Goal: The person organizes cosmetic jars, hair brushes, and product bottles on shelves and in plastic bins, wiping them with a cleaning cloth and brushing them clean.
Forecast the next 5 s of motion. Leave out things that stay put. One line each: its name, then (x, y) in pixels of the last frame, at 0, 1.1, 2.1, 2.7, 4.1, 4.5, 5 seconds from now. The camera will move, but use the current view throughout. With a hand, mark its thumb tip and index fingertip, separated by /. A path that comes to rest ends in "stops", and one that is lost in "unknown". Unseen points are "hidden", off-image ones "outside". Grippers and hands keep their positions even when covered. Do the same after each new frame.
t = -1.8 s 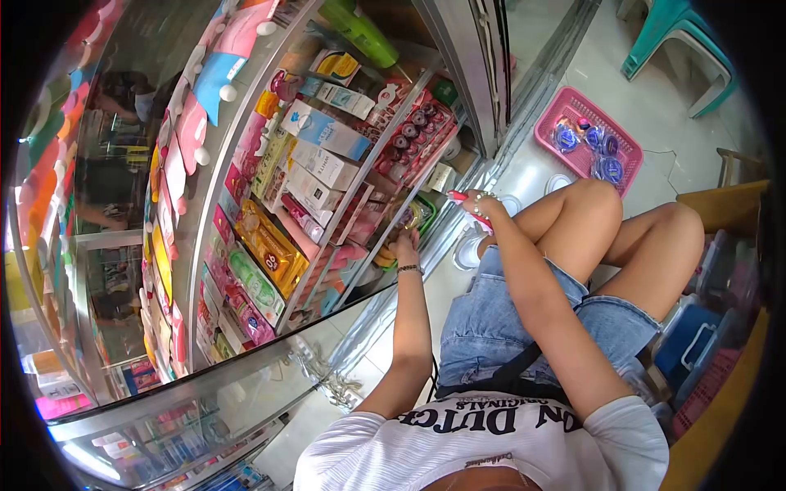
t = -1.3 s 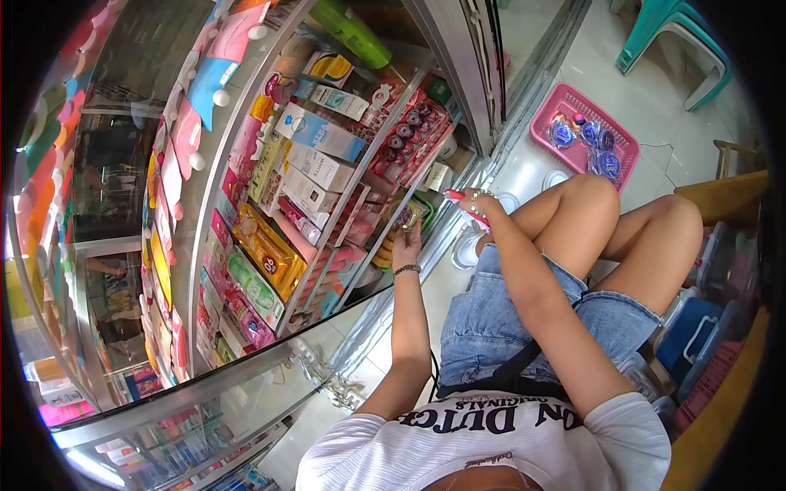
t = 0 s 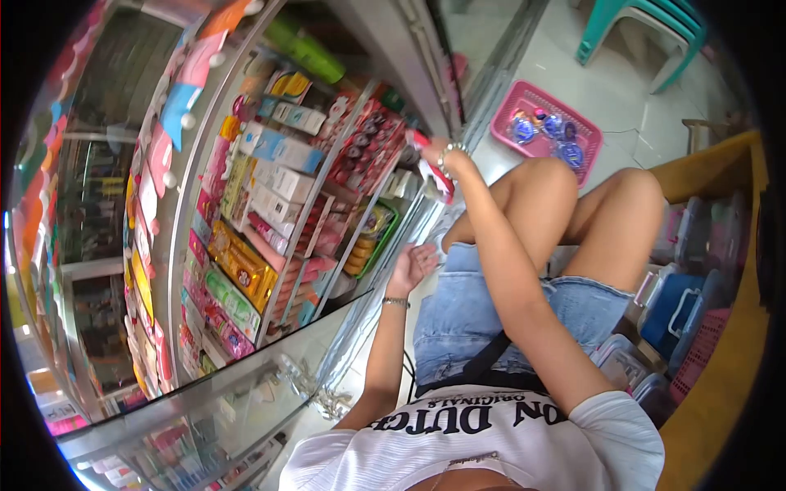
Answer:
red and white patterned cleaning cloth: (431, 167) (608, 121) (581, 222) (575, 219) (523, 101) stops
plastic-wrapped round purple jar: (523, 128) (523, 128) (523, 128) (523, 128) (523, 128) (530, 134) (591, 146)
left hand: (407, 242)/(429, 246) (473, 210)/(467, 192) (399, 240)/(415, 233) (400, 242)/(414, 233) (395, 261)/(401, 251) (401, 272)/(407, 261) (405, 256)/(411, 246)
right hand: (420, 150)/(426, 150) (635, 88)/(624, 81) (599, 215)/(582, 205) (590, 205)/(574, 199) (522, 130)/(527, 141) (540, 132)/(551, 131) (596, 151)/(601, 151)

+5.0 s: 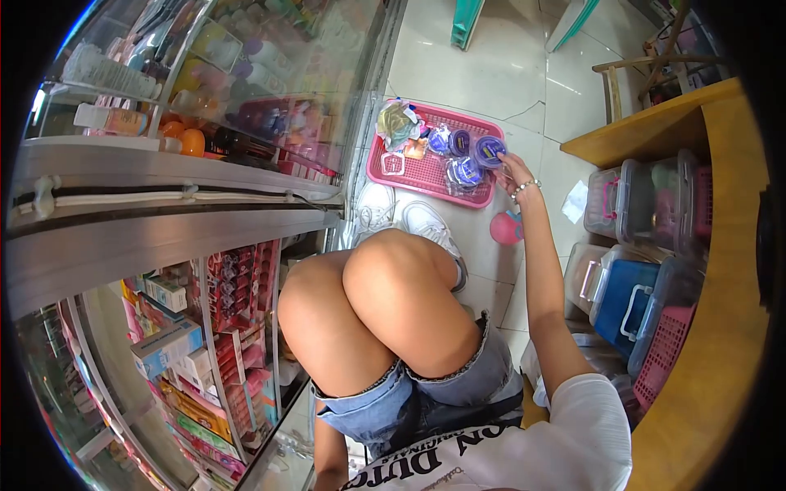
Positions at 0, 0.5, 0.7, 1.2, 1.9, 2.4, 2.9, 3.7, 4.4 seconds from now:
plastic-wrapped round purple jar: (489, 152) (489, 151) (489, 155) (480, 152) (466, 167) (463, 170) (477, 157) (409, 119) (337, 102)
left hand: (324, 354)/(327, 339) (327, 344)/(328, 327) (328, 344)/(328, 327) (326, 349)/(326, 333) (328, 349)/(326, 333) (326, 341)/(323, 325) (320, 342)/(316, 325) (413, 118)/(374, 73) (313, 99)/(280, 85)
right hand: (496, 159)/(503, 152) (493, 158)/(497, 149) (492, 159)/(497, 151) (484, 151)/(488, 148) (470, 161)/(475, 162) (464, 168)/(475, 159) (487, 161)/(490, 147) (458, 115)/(428, 42) (467, 178)/(478, 170)

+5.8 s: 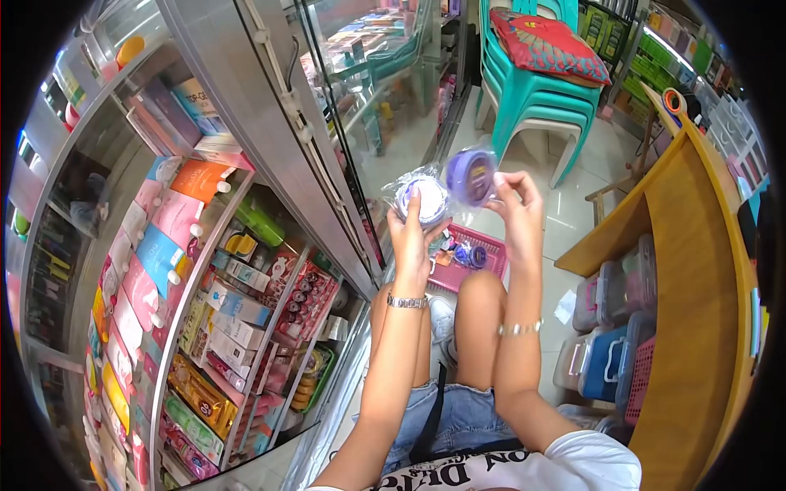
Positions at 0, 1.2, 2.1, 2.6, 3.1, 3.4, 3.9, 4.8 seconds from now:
plastic-wrapped round purple jar: (421, 201) (429, 209) (428, 211) (429, 210) (427, 212) (433, 212) stops
plastic-wrapped round purple jar: (472, 177) (434, 197) stops
left hand: (416, 190)/(413, 193) (381, 203)/(423, 188) (386, 198)/(428, 188) (387, 196)/(426, 188) (387, 201)/(426, 192) (392, 197)/(430, 193) (385, 195)/(426, 191) (391, 191)/(429, 192)
right hand: (502, 173)/(500, 178) (467, 190)/(468, 194) (463, 192)/(464, 194) (464, 190)/(469, 190) (440, 240)/(465, 168) (444, 242)/(457, 184) (443, 238)/(453, 189) (465, 214)/(458, 176)

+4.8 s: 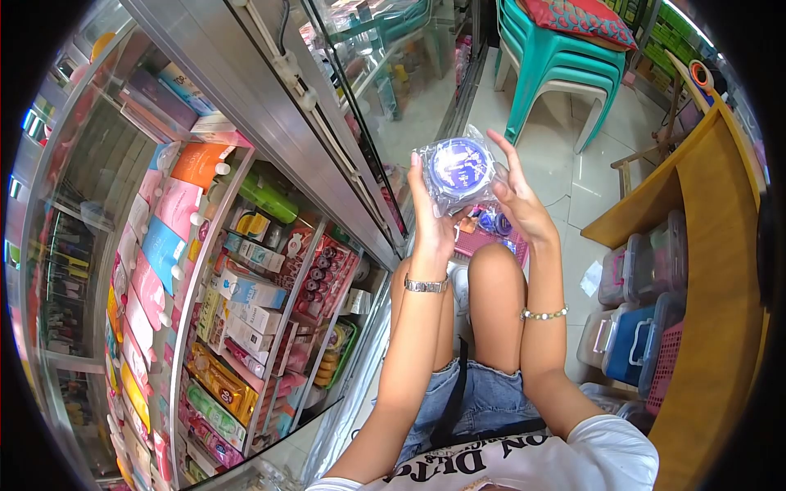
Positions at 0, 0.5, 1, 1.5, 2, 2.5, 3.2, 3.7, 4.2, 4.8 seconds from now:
plastic-wrapped round purple jar: (459, 178) (461, 178) (463, 176) (465, 176) (450, 172) (433, 175) (397, 289) (338, 383) hidden hidden
plastic-wrapped round purple jar: (461, 167) (464, 167) (467, 166) (468, 166) (450, 165) (432, 170) (402, 294) (336, 382) hidden hidden
plastic-wrapped round purple jar: hidden hidden hidden hidden hidden (504, 251) (511, 233) (521, 204) (512, 226) (508, 250)
left hand: (411, 158)/(453, 159) (409, 161)/(451, 159) (412, 161)/(454, 159) (432, 162)/(455, 161) (438, 169)/(446, 163) (420, 175)/(426, 163) (396, 302)/(365, 260) (327, 385)/(336, 377) unknown
right hand: (497, 185)/(485, 140) (467, 194)/(485, 137) (468, 192)/(485, 139) (468, 194)/(487, 137) (521, 165)/(514, 145) (506, 252)/(511, 243) (483, 253)/(482, 247) (536, 197)/(507, 194) (515, 236)/(520, 209) (500, 263)/(515, 219)

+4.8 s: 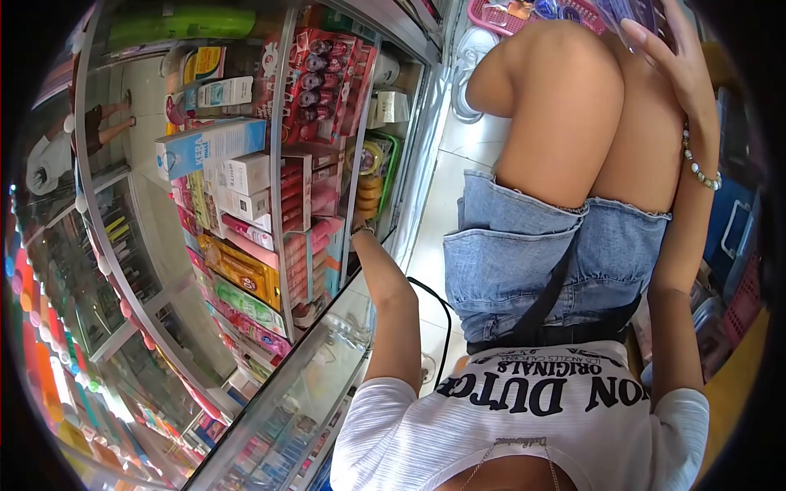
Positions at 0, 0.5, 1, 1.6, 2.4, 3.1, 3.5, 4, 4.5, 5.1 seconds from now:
plastic-wrapped round purple jar: (635, 17) (645, 30) (642, 35) (638, 35) (631, 34) (409, 209) (372, 209) hidden hidden hidden
right hand: (630, 31)/outside (633, 35)/outside (628, 34)/outside (623, 31)/outside (622, 53)/outside (453, 212)/(439, 170) (469, 205)/(454, 177) stops

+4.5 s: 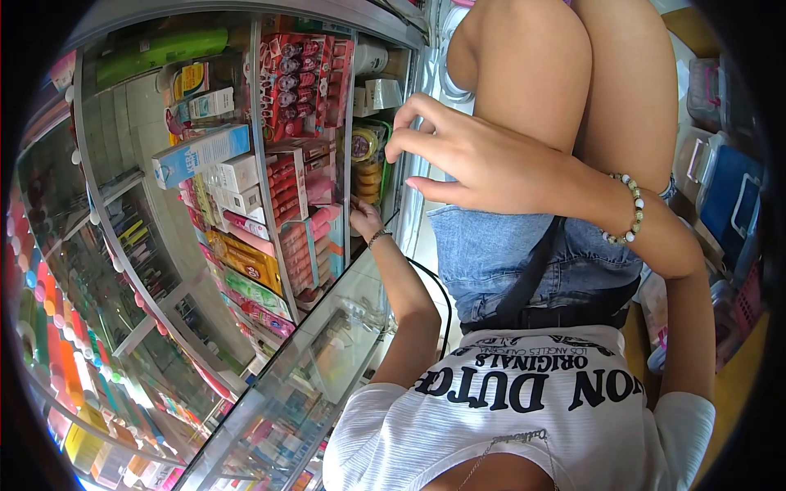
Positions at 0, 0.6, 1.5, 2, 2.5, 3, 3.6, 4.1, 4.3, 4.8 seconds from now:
dark purple round jar: hidden hidden hidden hidden outside outside outside outside (545, 3) (541, 13)
left hand: (341, 200)/(339, 196) (340, 198)/(337, 195) (338, 203)/(336, 199) (340, 199)/(339, 194) (396, 169)/(396, 155) (407, 130)/(423, 116) (419, 117)/(430, 106) (417, 123)/(425, 113) (418, 122)/(427, 113) (409, 126)/(415, 116)
right hand: (426, 181)/(408, 159) (424, 181)/(406, 159) (424, 182)/(412, 159) (423, 181)/(414, 158) (410, 186)/(399, 166) outside outside outside outside/(558, 9) (549, 9)/outside

